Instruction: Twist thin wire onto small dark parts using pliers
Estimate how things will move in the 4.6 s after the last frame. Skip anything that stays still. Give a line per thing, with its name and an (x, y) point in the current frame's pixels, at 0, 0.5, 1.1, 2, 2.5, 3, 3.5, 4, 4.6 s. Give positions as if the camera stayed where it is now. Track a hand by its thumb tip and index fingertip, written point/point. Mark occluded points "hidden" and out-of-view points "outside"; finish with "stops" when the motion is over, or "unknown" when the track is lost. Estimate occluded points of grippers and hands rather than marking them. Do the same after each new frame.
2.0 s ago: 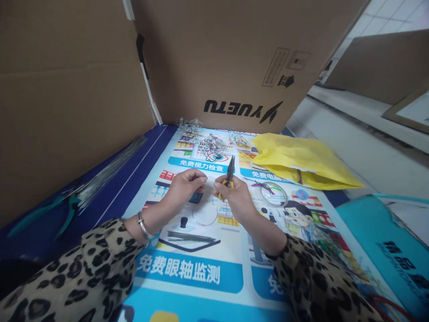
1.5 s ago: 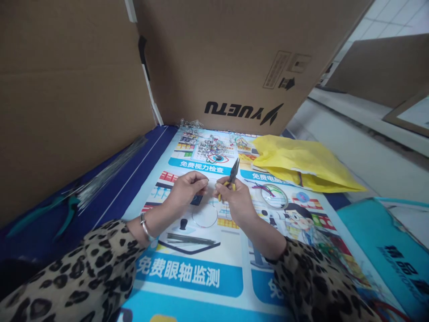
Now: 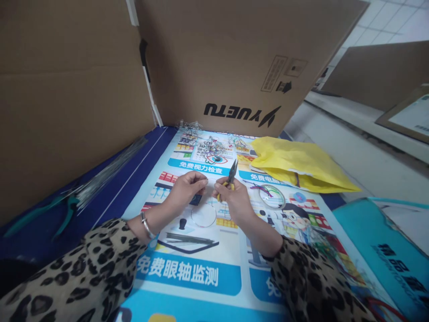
yellow-handled needle-nose pliers: (230, 180) (228, 180) (229, 181) (228, 181) (221, 185) stops
left hand: (208, 181)/(207, 182) (210, 181)/(206, 183) (210, 182)/(207, 186) (201, 173)/(199, 179) stops
right hand: (216, 184)/(219, 183) (214, 184)/(218, 183) (215, 184)/(219, 183) (219, 183)/(220, 185) (224, 185)/(224, 181) stops

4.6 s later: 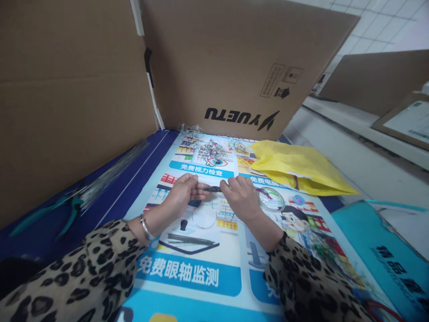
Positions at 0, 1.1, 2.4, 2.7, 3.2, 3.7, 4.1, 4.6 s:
right hand: (226, 186)/(222, 184) (221, 193)/(223, 194) (224, 189)/(224, 186) (224, 191)/(218, 187) (223, 191)/(216, 188) (222, 191)/(217, 188) (221, 191)/(218, 190) (220, 191)/(220, 193)

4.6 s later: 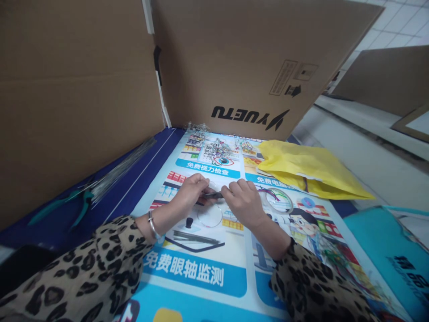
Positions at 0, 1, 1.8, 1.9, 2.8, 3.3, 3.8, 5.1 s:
yellow-handled needle-nose pliers: (222, 194) (223, 196) (226, 194) (232, 187) (230, 195) (230, 195) (229, 196) (239, 188)
thin wire loop: (209, 210) (209, 208) (210, 207) (210, 207) (210, 209) (211, 206) (211, 205) (217, 199)
left hand: (212, 180)/(207, 185) (213, 184)/(211, 189) (206, 172)/(204, 177) (207, 174)/(206, 178) (211, 195)/(211, 198) (211, 191)/(209, 195) (211, 191)/(210, 195) (221, 192)/(217, 198)

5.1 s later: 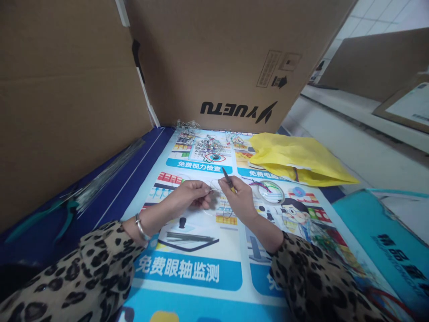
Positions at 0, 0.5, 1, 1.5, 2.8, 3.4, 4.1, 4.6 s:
yellow-handled needle-nose pliers: (230, 183) (229, 184) (228, 185) (223, 185) (222, 187) (220, 190) (220, 193) (219, 194)
thin wire loop: (208, 197) (208, 197) (203, 194) (199, 195) (198, 195) (197, 197) (195, 200) (194, 202)
left hand: (212, 189)/(209, 195) (213, 193)/(209, 198) (207, 185)/(203, 191) (202, 185)/(202, 190) (205, 186)/(202, 192) (205, 188)/(201, 193) (206, 191)/(199, 196) (205, 193)/(200, 200)
right hand: (222, 182)/(221, 184) (221, 184)/(220, 185) (225, 186)/(221, 179) (230, 184)/(225, 180) (229, 184)/(226, 184) (229, 186)/(227, 187) (226, 189)/(227, 191) (226, 189)/(226, 192)

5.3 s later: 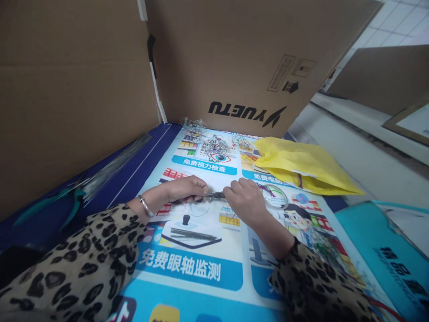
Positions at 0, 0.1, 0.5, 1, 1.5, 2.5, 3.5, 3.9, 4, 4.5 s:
thin wire loop: (198, 200) (199, 199) (204, 195) (203, 195) (202, 196) (199, 198) (206, 196) stops
left hand: (211, 193)/(205, 199) (210, 190)/(204, 196) (211, 188)/(210, 192) (211, 188)/(208, 191) (210, 189)/(207, 194) (209, 193)/(207, 198) (212, 190)/(210, 193) stops

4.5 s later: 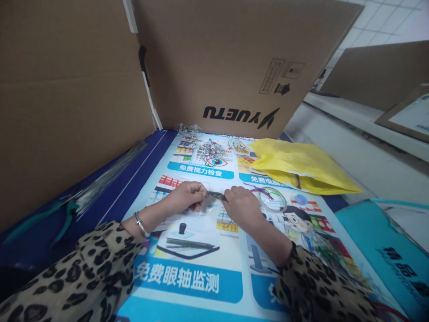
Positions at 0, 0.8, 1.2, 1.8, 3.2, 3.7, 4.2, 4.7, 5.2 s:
yellow-handled needle-nose pliers: (223, 197) (227, 193) (227, 192) (231, 191) (222, 196) (224, 195) (225, 193) stops
thin wire loop: (202, 200) (199, 194) (200, 195) (202, 193) (203, 197) (206, 197) (205, 199) (207, 207) (207, 212)
left hand: (209, 195)/(205, 197) (198, 181)/(199, 184) (202, 184)/(202, 187) (207, 189)/(205, 182) (205, 181)/(199, 187) (205, 184)/(200, 191) (206, 183)/(199, 190) (212, 192)/(205, 197) (213, 196)/(207, 200)
right hand: (225, 199)/(227, 199) (225, 194)/(229, 196) (224, 195)/(230, 196) (230, 193)/(235, 194) (210, 207)/(216, 199) (212, 206)/(217, 198) (214, 203)/(218, 197) (220, 195)/(222, 194) (220, 196)/(222, 199)

